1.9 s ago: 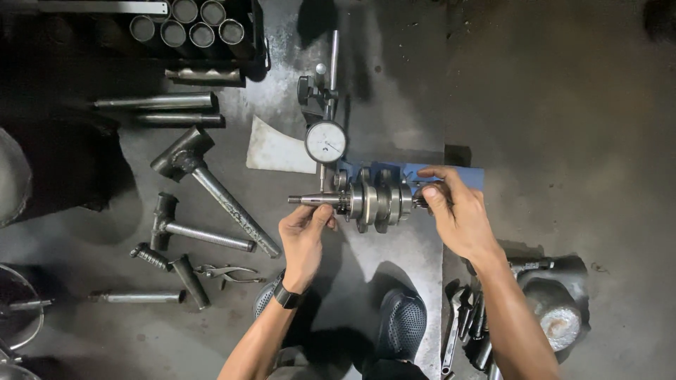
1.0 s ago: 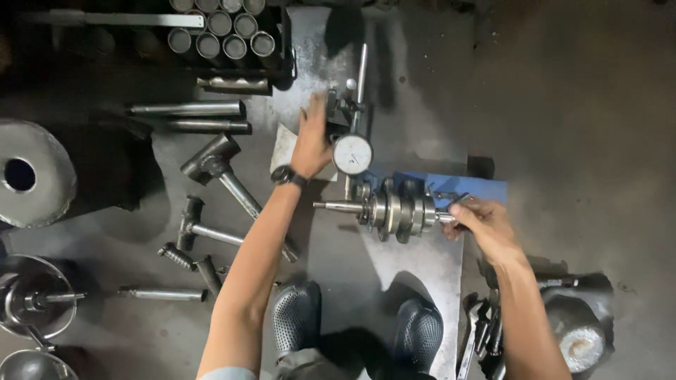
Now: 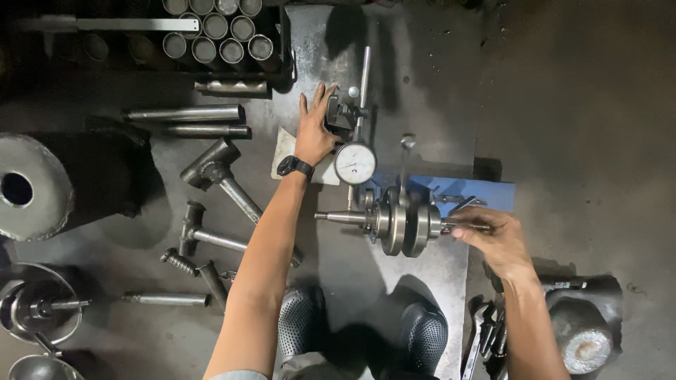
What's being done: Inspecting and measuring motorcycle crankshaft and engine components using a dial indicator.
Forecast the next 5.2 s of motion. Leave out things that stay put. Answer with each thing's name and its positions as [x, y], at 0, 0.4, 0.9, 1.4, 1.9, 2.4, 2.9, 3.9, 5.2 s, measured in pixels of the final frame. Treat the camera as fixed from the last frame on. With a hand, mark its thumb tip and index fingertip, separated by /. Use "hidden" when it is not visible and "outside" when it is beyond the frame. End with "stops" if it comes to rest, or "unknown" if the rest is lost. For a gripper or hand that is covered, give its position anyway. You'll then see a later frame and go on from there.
steel crankshaft with connecting rod: [404, 222] [404, 221] [403, 220] [407, 212] [430, 307] [540, 290] [639, 364] [594, 371] [429, 264]
left hand: [348, 137]/[335, 86] [346, 141]/[334, 87] [346, 140]/[334, 86] [341, 204]/[332, 186] [362, 305]/[386, 273] [615, 273]/[603, 266] outside/[638, 352] [521, 350]/[529, 319] [378, 265]/[381, 255]
right hand: [453, 235]/[456, 219] [468, 224]/[451, 213] [453, 232]/[456, 220] [478, 209]/[466, 197] [518, 327]/[494, 300] [542, 304]/[519, 241] [625, 367]/[632, 366] outside/[625, 319] [466, 281]/[472, 221]

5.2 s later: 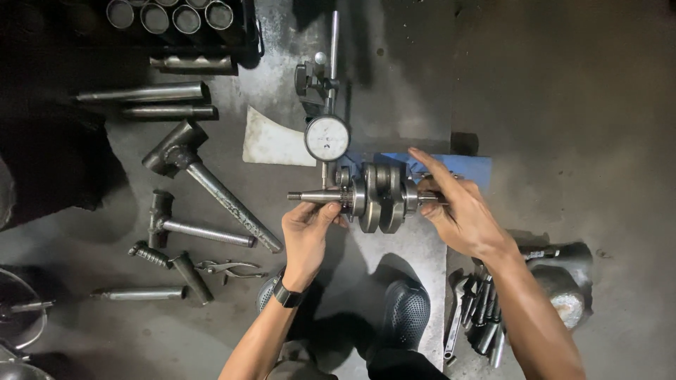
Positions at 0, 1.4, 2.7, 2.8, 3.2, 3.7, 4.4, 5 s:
steel crankshaft with connecting rod: [381, 197] [370, 192] [371, 193] [371, 193] [370, 194] [367, 194] [362, 190] [361, 191]
left hand: [336, 206]/[339, 198] [345, 210]/[334, 179] [346, 215]/[327, 175] [346, 215]/[328, 175] [346, 216]/[327, 176] [344, 214]/[327, 175] [341, 210]/[330, 182] [337, 214]/[317, 175]
right hand: [413, 205]/[416, 149] [420, 192]/[417, 195] [417, 209]/[417, 185] [420, 202]/[418, 183] [417, 208]/[420, 187] [415, 204]/[416, 187] [410, 208]/[412, 174] [441, 171]/[422, 164]

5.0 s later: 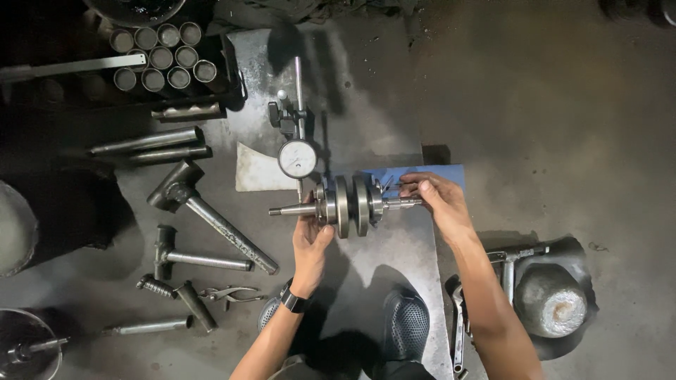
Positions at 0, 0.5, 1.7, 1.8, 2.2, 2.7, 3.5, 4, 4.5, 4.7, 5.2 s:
steel crankshaft with connecting rod: [352, 206] [349, 206] [193, 369] outside outside outside outside outside outside outside outside
left hand: [330, 227]/[312, 195] [329, 227]/[316, 198] [264, 340]/[265, 329] [228, 358]/[206, 327] outside outside outside outside outside outside outside
right hand: [420, 181]/[406, 178] [412, 186]/[408, 175] [198, 353]/[182, 348] outside outside outside [212, 379]/outside outside outside outside outside

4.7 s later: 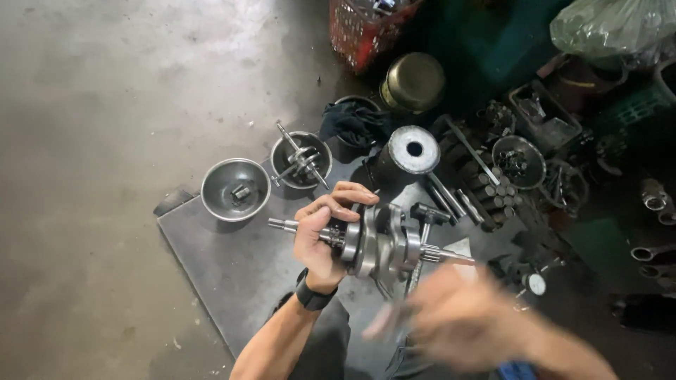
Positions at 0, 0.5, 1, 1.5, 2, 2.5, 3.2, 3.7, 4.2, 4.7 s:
steel crankshaft with connecting rod: [381, 243] [393, 249] [384, 245] [387, 242] [384, 236] [413, 264] [439, 267] [452, 167] [435, 129] [426, 120]
small steel piston pin: [240, 192] [240, 192] [240, 192] [240, 192] [240, 192] [240, 192] [240, 192] [240, 192] [240, 192] [223, 177]
left hand: [323, 213]/[352, 222] [338, 216]/[367, 225] [328, 213]/[360, 221] [330, 211]/[359, 221] [329, 206]/[358, 215] [372, 217]/[396, 233] [470, 254]/[468, 265] [396, 129]/[402, 137] [278, 199]/[287, 201] [228, 190]/[223, 180]
right hand: [414, 334]/[419, 338] [422, 210]/[409, 199] [403, 342]/[379, 334] [453, 232]/[435, 236] [418, 209]/[397, 207] [409, 208]/[399, 215] [473, 316]/[464, 300] [480, 189]/[478, 179] [461, 126]/[460, 124] [452, 156]/[457, 156]

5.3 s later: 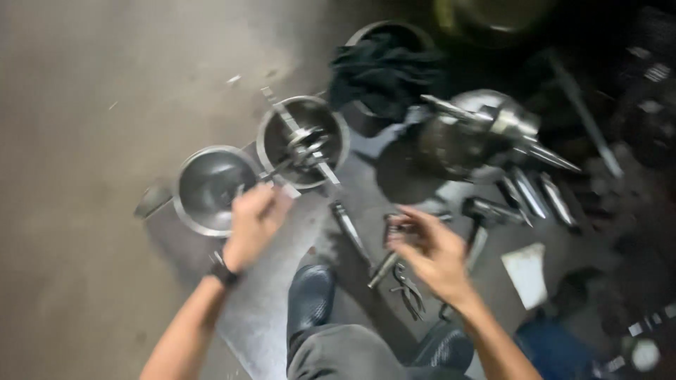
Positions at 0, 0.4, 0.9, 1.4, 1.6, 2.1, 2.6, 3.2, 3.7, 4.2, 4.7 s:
steel crankshaft with connecting rod: [501, 129] [501, 129] [509, 139] [500, 125] [501, 128] [492, 128] [487, 127] [485, 137] [479, 135] [475, 141] [480, 146]
small steel piston pin: [286, 190] [495, 228] [539, 158] [530, 109] [536, 107] [534, 103] [523, 112] [523, 90] [529, 112] [530, 111] [585, 140]
left hand: [285, 203]/[280, 203] [439, 210]/[436, 175] [472, 133]/[484, 111] [487, 110]/[497, 93] [489, 111]/[499, 95] [492, 106]/[496, 97] [470, 123]/[496, 101] [474, 129]/[499, 105] [475, 128]/[497, 103] [481, 120]/[484, 99] [489, 126]/[483, 101]
right hand: [397, 242]/[401, 211] [475, 226]/[475, 221] [519, 166]/[521, 151] [515, 122]/[518, 110] [521, 119]/[524, 108] [512, 110]/[518, 103] [503, 134]/[515, 81] [476, 120]/[501, 74] [480, 127]/[507, 84] [499, 125]/[523, 101] [552, 145]/[567, 134]

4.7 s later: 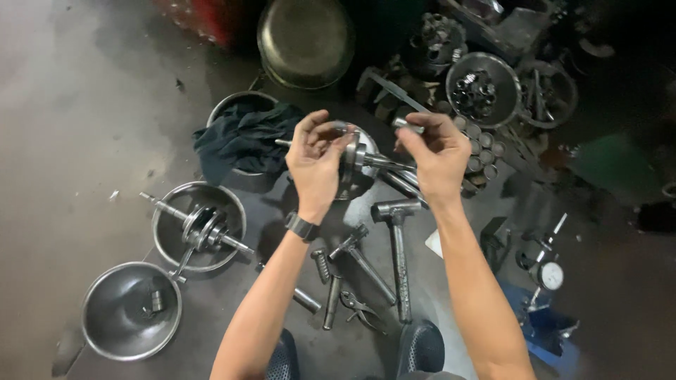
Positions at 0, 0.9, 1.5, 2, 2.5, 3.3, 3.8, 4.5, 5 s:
small steel piston pin: [408, 126] [469, 173] [498, 174] [543, 172] [565, 176] [565, 176] [565, 173] [535, 165] [495, 180]
file with brown wooden handle: hidden [630, 160] [548, 182] [663, 195] [661, 188] [655, 190] [653, 188] [616, 200] [587, 148]
left hand: [346, 136]/[330, 118] [463, 177]/[470, 170] [495, 179]/[493, 171] [536, 175]/[541, 165] [552, 181]/[562, 171] [553, 181]/[564, 171] [557, 179]/[563, 169] [527, 162]/[524, 167] [492, 194]/[486, 185]
right hand: [402, 132]/[408, 119] [476, 199]/[496, 185] [524, 188]/[555, 179] [655, 237]/[673, 204] [659, 221]/[669, 194] [656, 221]/[664, 195] [656, 219]/[665, 194] [618, 226]/[633, 204] [538, 205]/[534, 198]

